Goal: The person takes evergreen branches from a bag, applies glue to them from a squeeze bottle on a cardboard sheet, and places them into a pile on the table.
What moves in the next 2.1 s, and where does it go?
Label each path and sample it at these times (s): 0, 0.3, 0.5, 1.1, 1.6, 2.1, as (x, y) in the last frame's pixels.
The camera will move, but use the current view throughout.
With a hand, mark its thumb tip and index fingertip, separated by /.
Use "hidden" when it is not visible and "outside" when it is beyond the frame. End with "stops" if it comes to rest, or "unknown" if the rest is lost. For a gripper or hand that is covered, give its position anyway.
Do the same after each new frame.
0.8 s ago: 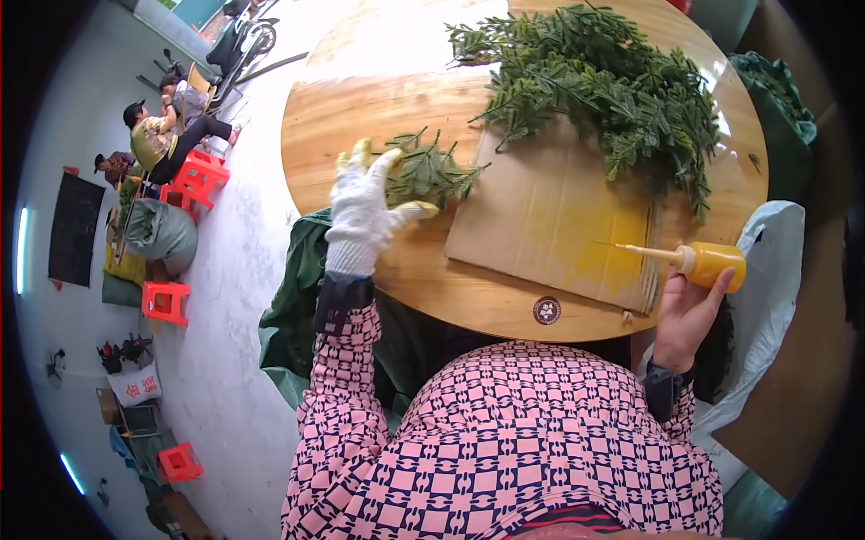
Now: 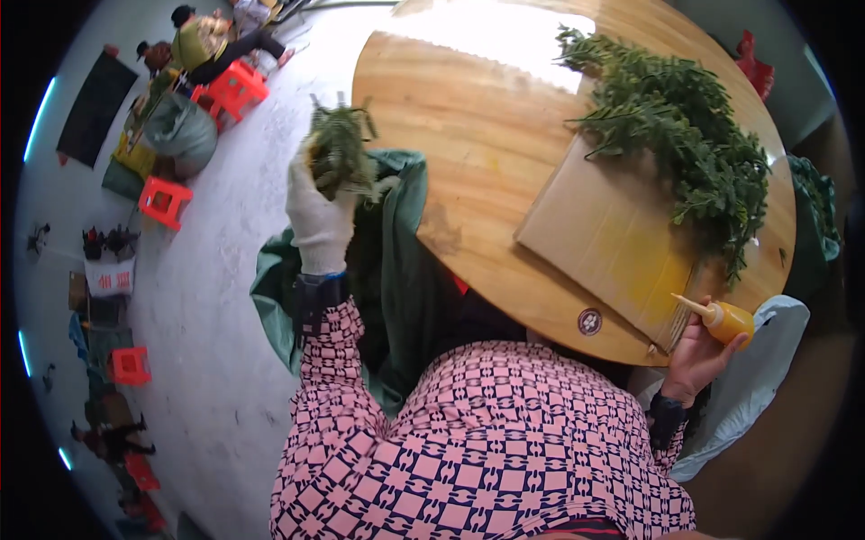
yellow glue squeeze bottle: (727, 321) (735, 315) (731, 321) (721, 325) (717, 326) (730, 341)
single evergreen sprig: hidden hidden hidden hidden (559, 79) (626, 246)
left hand: (361, 171)/(324, 133) (326, 274)/(312, 252) (341, 227)/(336, 214) (617, 104)/(617, 91) (544, 55)/(543, 47) (592, 210)/(602, 201)
right hand: (745, 337)/(739, 306) (751, 330)/(738, 298) (747, 341)/(739, 307) (738, 343)/(732, 315) (735, 342)/(726, 313) (745, 363)/(742, 332)

